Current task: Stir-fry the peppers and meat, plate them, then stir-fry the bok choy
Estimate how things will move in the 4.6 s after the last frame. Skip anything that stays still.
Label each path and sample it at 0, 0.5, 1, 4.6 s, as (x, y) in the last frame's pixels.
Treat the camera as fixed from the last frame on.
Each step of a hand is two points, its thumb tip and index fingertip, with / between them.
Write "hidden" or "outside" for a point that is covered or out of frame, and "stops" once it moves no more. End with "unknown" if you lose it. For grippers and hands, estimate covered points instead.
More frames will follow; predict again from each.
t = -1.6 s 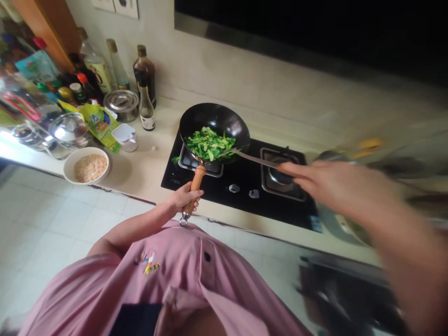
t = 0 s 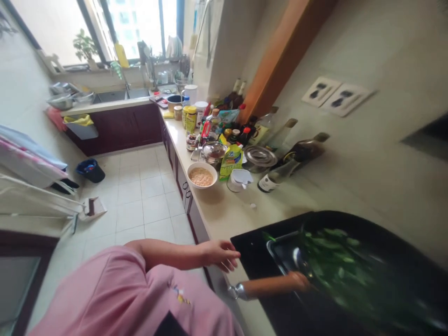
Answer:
left hand: (245, 256)/(235, 255) (192, 185)/(188, 186) (144, 148)/(146, 154) (145, 76)/(146, 75)

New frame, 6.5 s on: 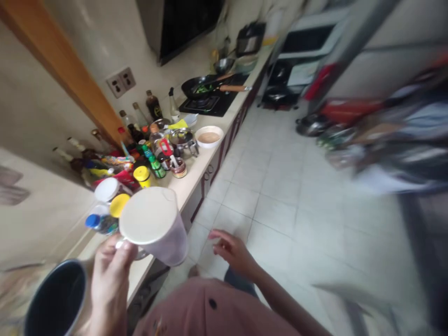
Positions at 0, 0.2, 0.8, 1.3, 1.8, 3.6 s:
translucent pitcher with white lid: (157, 227) (244, 184) (298, 91) (259, 56) (240, 69) (226, 72)
left hand: (149, 230)/(150, 234) (214, 192)/(207, 205) (270, 101)/(260, 118) (247, 61)/(245, 71) (227, 63)/(231, 67) (218, 67)/(218, 64)
right hand: (214, 245)/(209, 237) (253, 206)/(244, 189) (305, 119)/(295, 121) (286, 72)/(279, 74) (271, 59)/(264, 63) (246, 59)/(240, 58)

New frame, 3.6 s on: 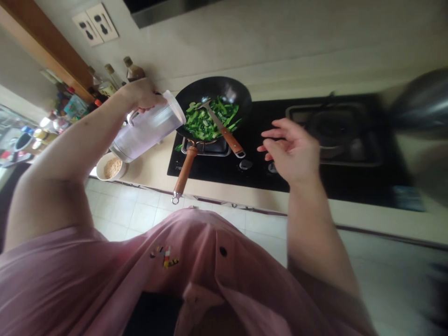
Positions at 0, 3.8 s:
metal spatula with wooden handle: (222, 129) (257, 95)
translucent pitcher with white lid: (148, 128) (124, 147)
left hand: (166, 104)/(156, 103) (202, 178)/(197, 178)
right hand: (264, 140)/(269, 123) (261, 71)/(260, 73)

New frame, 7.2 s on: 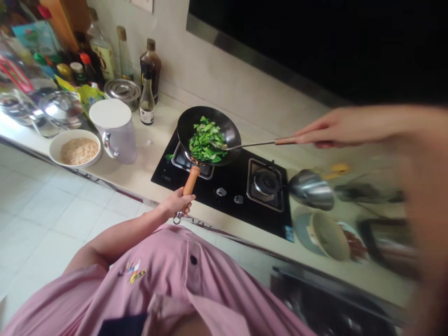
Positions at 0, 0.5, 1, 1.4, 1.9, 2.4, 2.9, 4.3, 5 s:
metal spatula with wooden handle: hidden (244, 136) (252, 124) (254, 114) (258, 135) (263, 162) (256, 134) (254, 162) (262, 149)
chopped green bok choy: hidden (209, 138) (202, 138) (199, 142) (201, 144) (204, 146) (199, 140) (207, 143) (205, 141)

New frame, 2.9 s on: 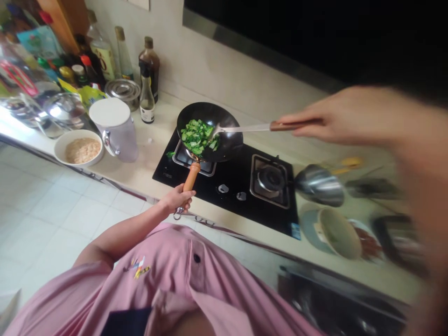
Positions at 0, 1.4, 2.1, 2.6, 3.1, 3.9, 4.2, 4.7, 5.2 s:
metal spatula with wooden handle: (255, 128) (255, 157) (263, 144) hidden hidden (241, 163) (260, 139) (220, 118) (232, 123)
right hand: (289, 133)/(275, 126) (284, 175)/(278, 164) (287, 163)/(285, 156) unknown

